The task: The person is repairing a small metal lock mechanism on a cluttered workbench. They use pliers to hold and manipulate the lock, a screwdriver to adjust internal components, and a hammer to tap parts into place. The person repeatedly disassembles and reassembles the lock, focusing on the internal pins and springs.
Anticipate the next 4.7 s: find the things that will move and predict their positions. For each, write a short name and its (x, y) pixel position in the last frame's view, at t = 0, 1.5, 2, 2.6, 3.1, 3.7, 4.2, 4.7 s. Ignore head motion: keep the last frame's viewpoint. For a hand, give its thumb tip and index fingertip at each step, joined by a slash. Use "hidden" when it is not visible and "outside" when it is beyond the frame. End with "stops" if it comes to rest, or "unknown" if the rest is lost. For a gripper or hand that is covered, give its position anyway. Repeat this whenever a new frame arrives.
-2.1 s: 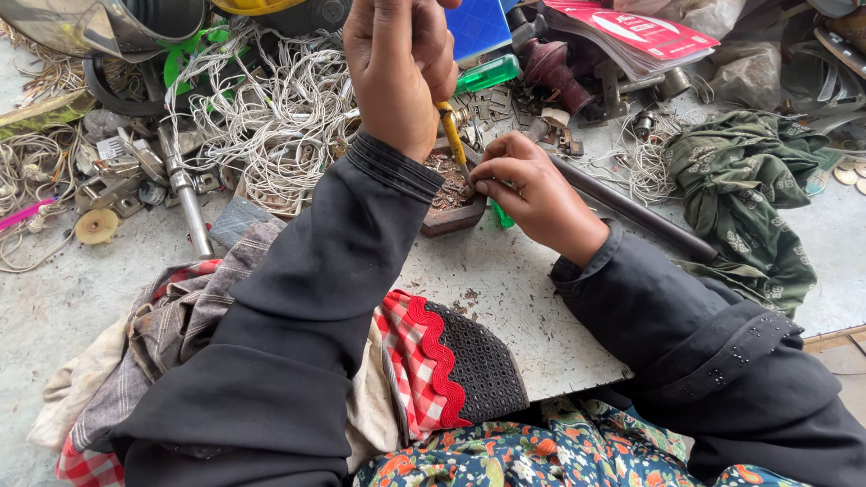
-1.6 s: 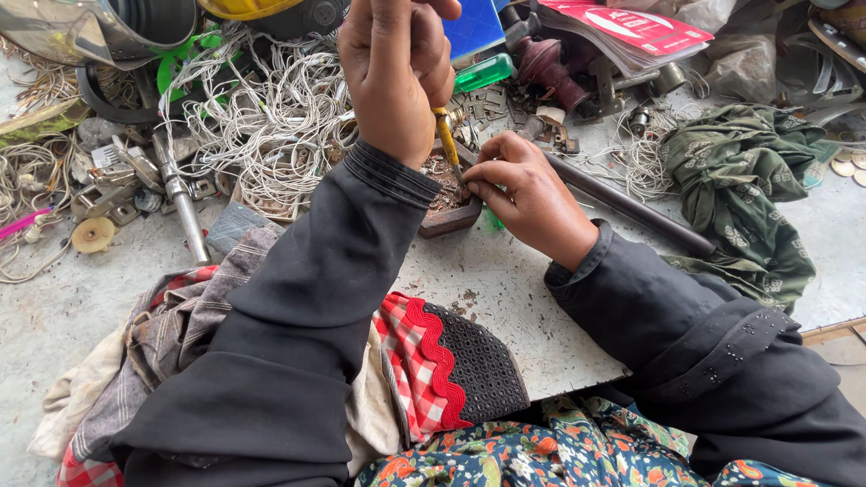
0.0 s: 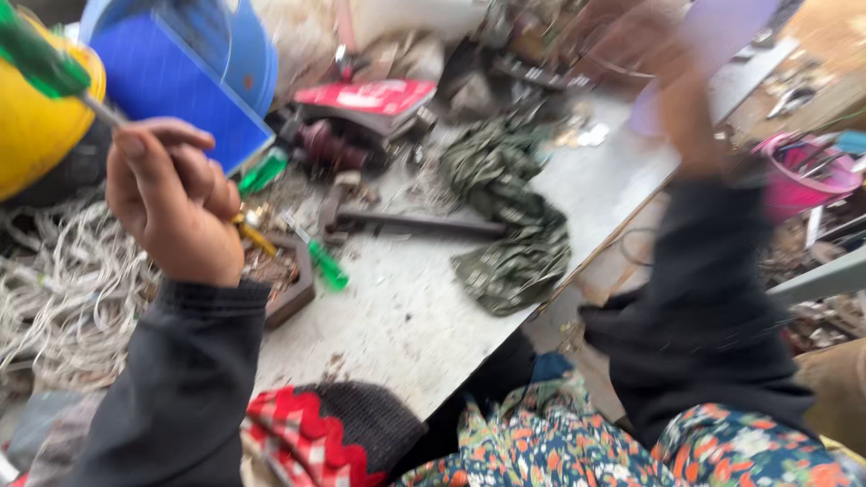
dark metal hammer: (406, 223) hidden hidden (393, 179) (418, 215) stops
yellow pointed hand tool: (253, 234) hidden hidden (197, 266) (197, 234) (228, 209) (241, 211) (252, 214)
green-handled screwdriver: (47, 65) (207, 106) (327, 137) hidden hidden hidden hidden hidden
small coppery metal lock part: hidden hidden hidden (292, 296) (292, 296) (288, 268) (308, 253) (306, 252)
left hand: (110, 147)/(186, 159) (223, 172)/(284, 169) (305, 201)/(338, 195) (5, 155)/(83, 200) (53, 117)/(112, 169) (136, 108)/(155, 154) (132, 105)/(169, 155) (160, 110)/(198, 159)

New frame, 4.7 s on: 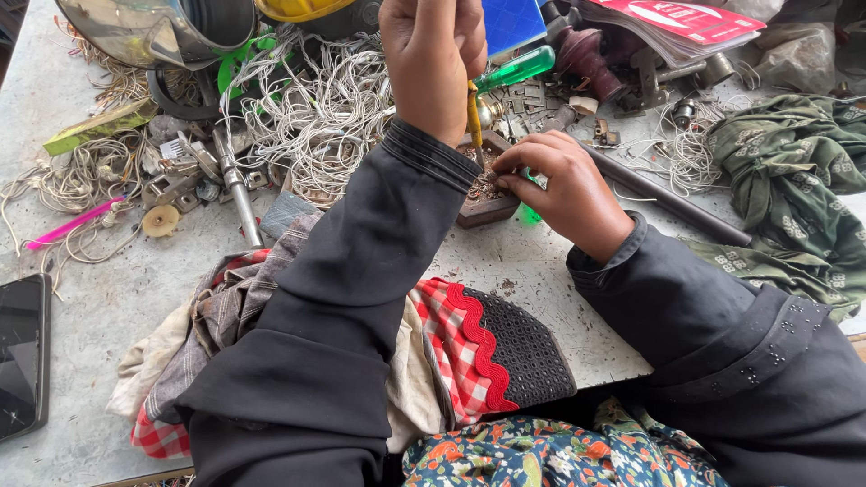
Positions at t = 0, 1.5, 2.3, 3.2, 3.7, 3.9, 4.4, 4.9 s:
yellow pointed hand tool: (474, 118) (495, 136) (499, 138) (491, 145) (477, 119) (473, 113) (476, 121) (486, 122)
left hand: outside/(451, 38) outside/(488, 54) outside/(496, 64) outside/(486, 61) outside/(439, 46) outside/(421, 33) outside/(446, 50) outside/(445, 54)

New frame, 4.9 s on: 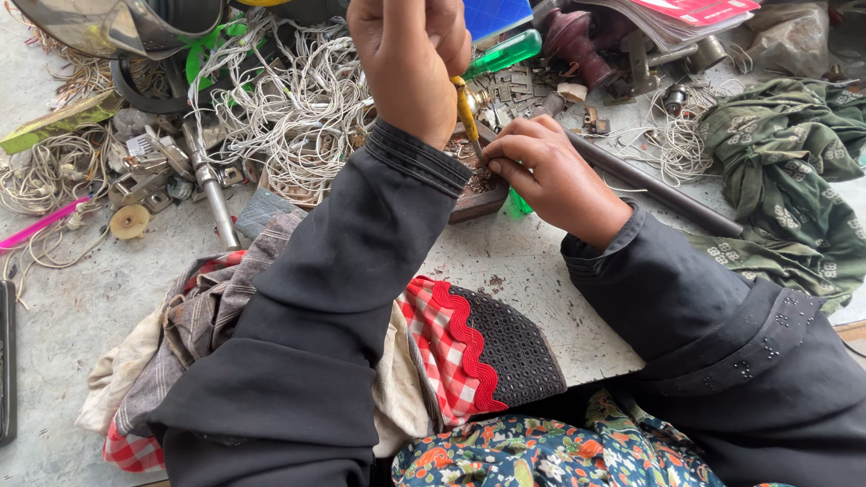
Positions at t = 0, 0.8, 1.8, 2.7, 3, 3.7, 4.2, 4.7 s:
yellow pointed hand tool: (467, 115) (461, 117) (469, 133) (461, 122) (461, 124) (467, 126) (472, 129) (478, 133)
small coppery metal lock part: (486, 166) hidden (473, 176) (480, 181) (478, 183) (484, 178) stops
left hand: outside/(420, 41) outside/(399, 24) outside/(436, 16) outside/(416, 43) outside/(425, 46) outside/(440, 47) outside/(475, 52) outside/(463, 51)
right hand: (493, 165)/(486, 159) (482, 178)/(474, 165) (480, 186)/(470, 174) (489, 190)/(481, 177) (492, 190)/(481, 179) (496, 185)/(487, 173) stops

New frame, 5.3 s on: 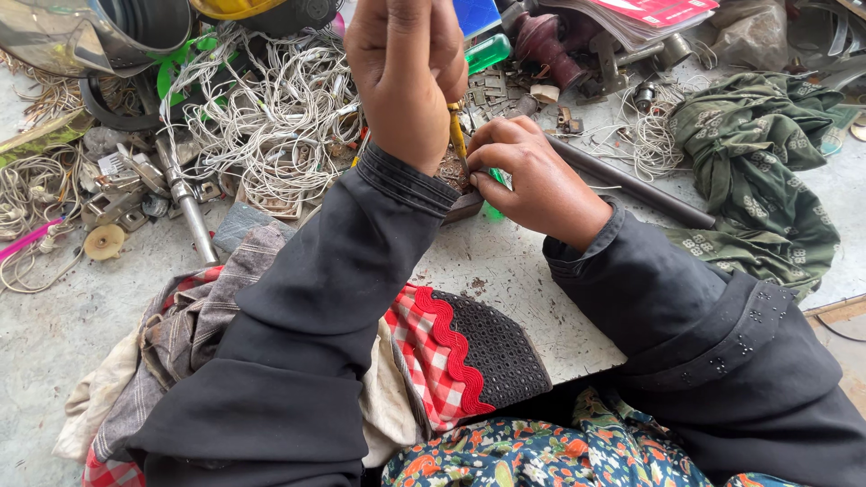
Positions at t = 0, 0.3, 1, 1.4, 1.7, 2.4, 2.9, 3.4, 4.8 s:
dark metal hammer: (622, 180) (622, 180) (622, 180) (622, 180) (594, 176) (616, 197) stops
yellow pointed hand tool: (456, 133) (459, 133) (454, 138) (451, 146) (446, 150) (429, 166) (438, 153) (440, 154) (406, 125)
small coppery metal lock part: (470, 177) (469, 175) (463, 181) (461, 184) (460, 186) (457, 189) (456, 192) (455, 190) hidden
left hand: outside/(430, 50) outside/(425, 49) outside/(429, 61) outside/(431, 60) outside/(429, 55) outside/(432, 35) outside/(416, 61) outside/(423, 58) outside/(350, 30)
right hand: (474, 182)/(471, 173) (477, 183)/(472, 174) (471, 190)/(464, 178) (468, 191)/(462, 179) (519, 159)/(513, 129) (468, 195)/(465, 175) (462, 196)/(459, 181) (462, 195)/(460, 180) (479, 196)/(468, 171)

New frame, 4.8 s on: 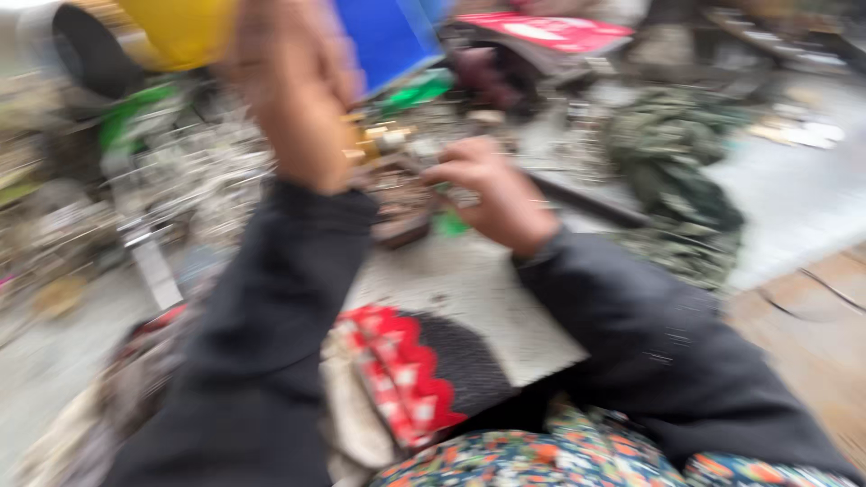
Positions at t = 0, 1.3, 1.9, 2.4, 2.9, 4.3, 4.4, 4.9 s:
green-handled screwdriver: hidden (459, 123) (477, 154) stops
small coppery metal lock part: hidden hidden (435, 138) (444, 131) (442, 129) (457, 138) (459, 135) (467, 135)
left hand: (258, 2)/(300, 61) (417, 122)/(409, 125) (434, 126)/(442, 122) (429, 144)/(431, 130) (425, 145)/(419, 135) (442, 145)/(448, 126) (445, 144)/(448, 125) (459, 147)/(457, 126)
right hand: (438, 204)/(425, 182) (419, 195)/(408, 168) (460, 152)/(456, 132) (468, 135)/(466, 120) (466, 135)/(462, 126) (460, 139)/(461, 122) (467, 131)/(462, 120) (474, 129)/(461, 119)

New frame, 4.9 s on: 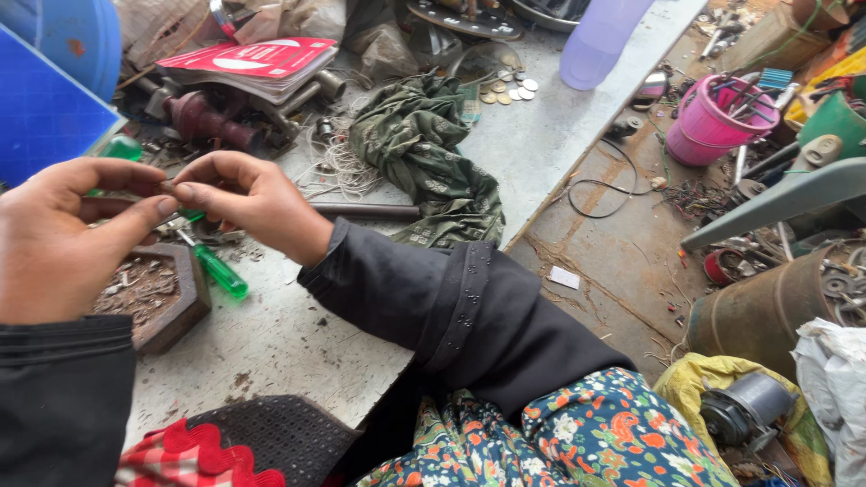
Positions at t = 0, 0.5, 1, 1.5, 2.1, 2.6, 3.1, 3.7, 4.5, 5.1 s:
small coppery metal lock part: (169, 187) (188, 175) (190, 175) (190, 174) (181, 173) (197, 174) (190, 169) (188, 168) (187, 169) (186, 177)
left hand: (169, 201)/(160, 179) (189, 187)/(167, 164) (187, 186)/(183, 161) (181, 189)/(174, 163) (177, 182)/(167, 156) (185, 185)/(183, 161) (177, 175)/(169, 161) (169, 170)/(181, 164) (172, 168)/(176, 170) (172, 164)/(169, 179)
right hand: (160, 180)/(150, 172) (204, 174)/(202, 171) (205, 170)/(202, 167) (207, 165)/(206, 165) (204, 167)/(199, 167) (222, 162)/(211, 168) (203, 179)/(195, 153) (202, 168)/(191, 154) (200, 168)/(193, 159) (193, 190)/(189, 171)

